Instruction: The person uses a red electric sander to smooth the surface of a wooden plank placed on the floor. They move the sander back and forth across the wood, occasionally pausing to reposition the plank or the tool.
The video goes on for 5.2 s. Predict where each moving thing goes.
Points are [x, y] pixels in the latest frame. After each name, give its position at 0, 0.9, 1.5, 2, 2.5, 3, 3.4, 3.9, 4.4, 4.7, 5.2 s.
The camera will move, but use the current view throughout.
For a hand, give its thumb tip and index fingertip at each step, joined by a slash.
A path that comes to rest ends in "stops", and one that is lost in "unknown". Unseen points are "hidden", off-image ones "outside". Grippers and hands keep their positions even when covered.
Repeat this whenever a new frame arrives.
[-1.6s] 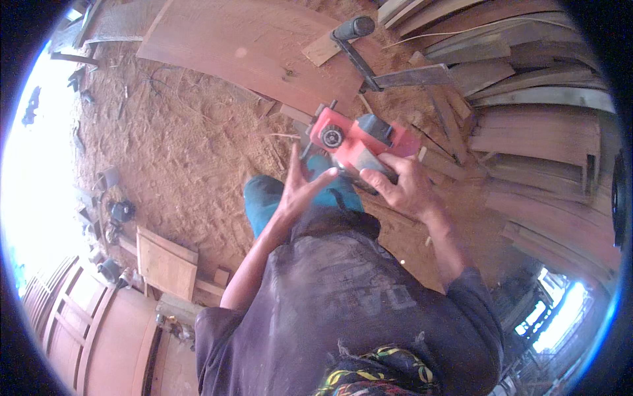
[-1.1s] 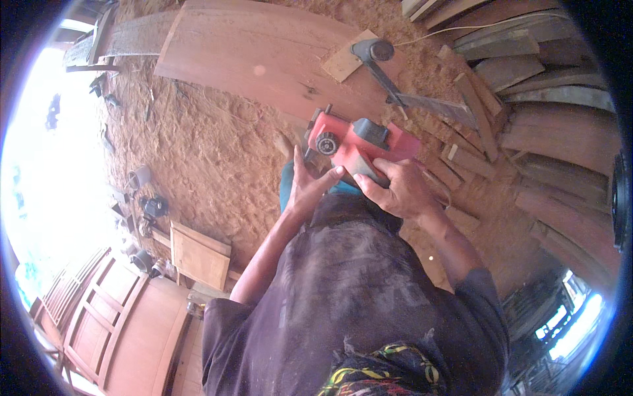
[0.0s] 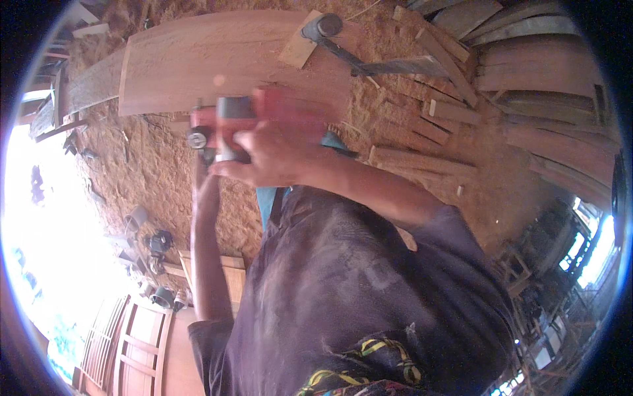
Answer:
red electric planer: [247, 125] [332, 131] [282, 123] [231, 119] [191, 116] [154, 116] [125, 117] [149, 166] [261, 178] [327, 187] [367, 147]
left hand: [221, 158]/[208, 138] [318, 154]/[285, 135] [270, 151]/[239, 137] [225, 144]/[210, 127] [186, 142]/[178, 125] [149, 142]/[149, 126] [118, 145]/[120, 132] [171, 199]/[181, 196] [242, 216]/[245, 210] [279, 209]/[270, 200] [341, 178]/[292, 161]
right hand: [220, 173]/[248, 152] [333, 163]/[351, 155] [273, 155]/[294, 148] [216, 151]/[242, 142] [171, 147]/[198, 139] [127, 149]/[152, 139] [92, 154]/[111, 143] [139, 200]/[158, 183] [245, 232]/[264, 201] [310, 232]/[320, 201] [370, 197]/[377, 173]

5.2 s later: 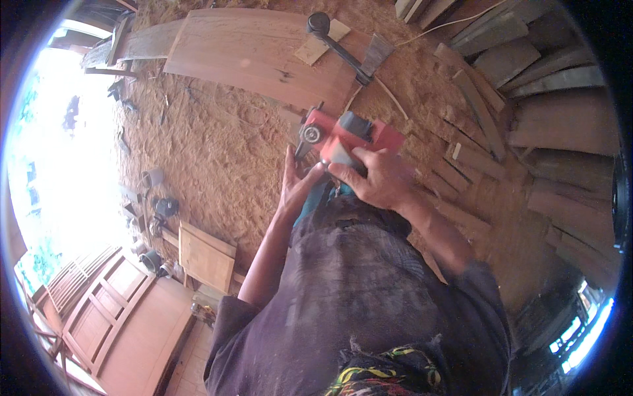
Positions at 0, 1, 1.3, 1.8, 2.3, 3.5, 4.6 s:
red electric planer: [348, 140] [333, 123] [316, 117] [280, 102] [249, 92] [200, 82] [165, 82]
left hand: [322, 164]/[289, 147] [321, 152]/[280, 134] [303, 145]/[270, 130] [269, 131]/[242, 120] [239, 121]/[219, 114] [195, 109]/[183, 103] [154, 102]/[148, 94]
right hand: [330, 168]/[349, 160] [325, 145]/[342, 146] [298, 137]/[322, 137] [256, 121]/[282, 123] [226, 109]/[248, 109] [171, 98]/[194, 96] [132, 97]/[151, 94]

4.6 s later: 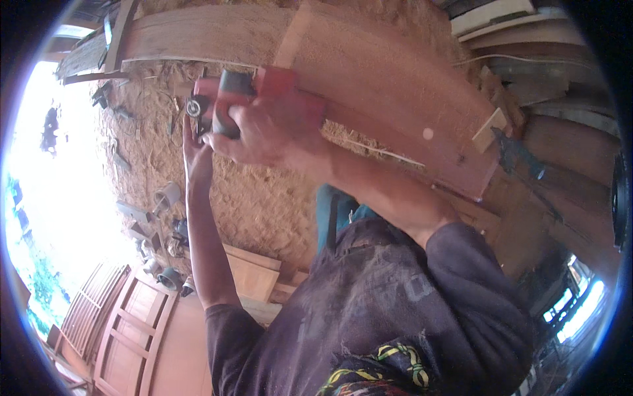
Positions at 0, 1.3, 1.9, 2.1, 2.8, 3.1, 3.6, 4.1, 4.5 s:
red electric planer: [245, 102] [414, 210] [340, 234] [338, 241] [357, 226] [354, 229] [355, 243] [399, 233] [468, 205]
left hand: [218, 128]/[191, 110] [359, 245]/[355, 241] [344, 268]/[347, 264] [343, 262]/[346, 257] [343, 254]/[346, 249] [343, 255]/[346, 250] [328, 261]/[329, 254] [376, 243]/[351, 225] [443, 220]/[405, 193]
right hand: [215, 137]/[241, 127] [416, 228]/[417, 213] [349, 253]/[350, 239] [345, 260]/[347, 246] [360, 245]/[366, 229] [357, 247]/[362, 228] [357, 262]/[362, 245] [400, 275]/[406, 252] [473, 244]/[475, 226]

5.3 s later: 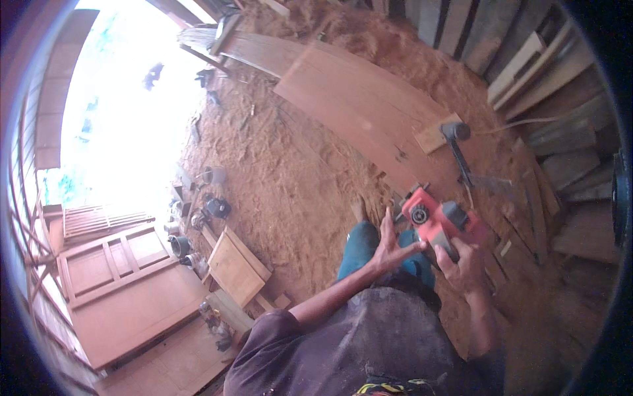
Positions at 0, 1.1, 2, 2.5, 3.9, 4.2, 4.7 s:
red electric planer: [442, 224] [429, 215] [410, 197] [386, 170] [299, 110] [292, 105] [275, 104]
left hand: [424, 248]/[385, 209] [408, 235]/[376, 202] [391, 217]/[363, 190] [367, 192]/[343, 169] [284, 131]/[276, 118] [273, 125]/[268, 111] [237, 114]/[243, 111]
right hand: [439, 249]/[447, 252] [419, 238]/[432, 239] [399, 216]/[413, 221] [371, 184]/[388, 190] [271, 114]/[293, 120] [261, 109]/[279, 113] [239, 102]/[254, 105]

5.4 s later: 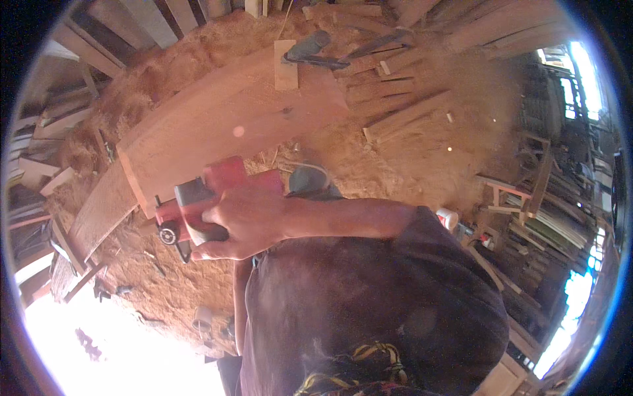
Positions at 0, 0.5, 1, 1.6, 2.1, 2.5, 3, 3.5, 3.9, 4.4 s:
red electric planer: [206, 203] [242, 182] [313, 203] [291, 258] [263, 290] [160, 287] [93, 204] [89, 209] [89, 221] [89, 221]
left hand: [242, 223]/[236, 214] [276, 208]/[268, 201] [306, 242]/[302, 242] [332, 279]/[332, 275] [308, 288]/[310, 280] [303, 301]/[305, 294] [297, 282]/[302, 275] [259, 296]/[263, 288] [268, 278]/[271, 274] [205, 244]/[206, 239]
right hand: [202, 260]/[221, 231] [245, 259]/[235, 214] [331, 236]/[326, 210] [306, 274]/[301, 256] [278, 301]/[277, 290] [157, 289]/[152, 275] [81, 212]/[83, 196] [81, 237]/[85, 213] [127, 244]/[126, 232] [351, 126]/[358, 117]

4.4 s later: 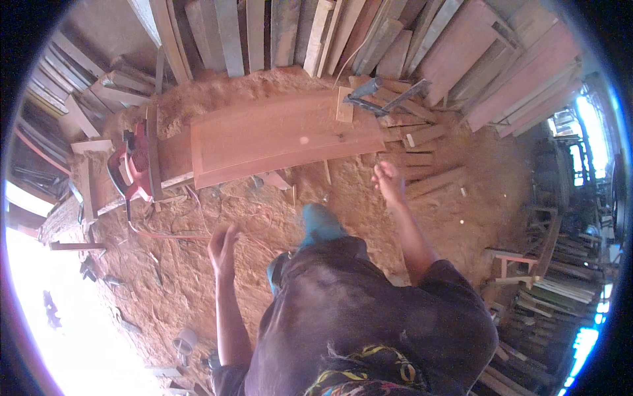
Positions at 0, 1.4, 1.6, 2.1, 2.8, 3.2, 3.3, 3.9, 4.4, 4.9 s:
wide reddish wooden plank: [282, 134] [282, 134] [282, 134] [282, 134] [282, 134] [282, 134] [282, 134] [271, 165] [307, 141] [311, 141]
metal F-clamp: [376, 102] [375, 110] [369, 109] [369, 112] [375, 112] [371, 122] [371, 119] [397, 135] [397, 135] [395, 122]
small wooden block: [344, 105] [344, 105] [344, 105] [344, 105] [344, 105] [344, 105] [332, 116] [175, 195] [302, 236] [293, 255]
left hand: [233, 229]/[234, 227] [371, 104]/[363, 103] [362, 99]/[353, 94] [352, 106]/[340, 92] [362, 112]/[348, 94] [349, 124]/[335, 102] [342, 132]/[333, 108] [193, 175]/[171, 195] [289, 228]/[281, 246] [286, 245]/[285, 251]
right hand: [373, 166]/[379, 162] [363, 124]/[358, 120] [361, 123]/[356, 121] [361, 122]/[354, 121] [363, 122]/[357, 124] [366, 124]/[361, 126] [369, 124]/[362, 126] [406, 132]/[401, 137] [393, 138]/[391, 141] [389, 123]/[388, 126]

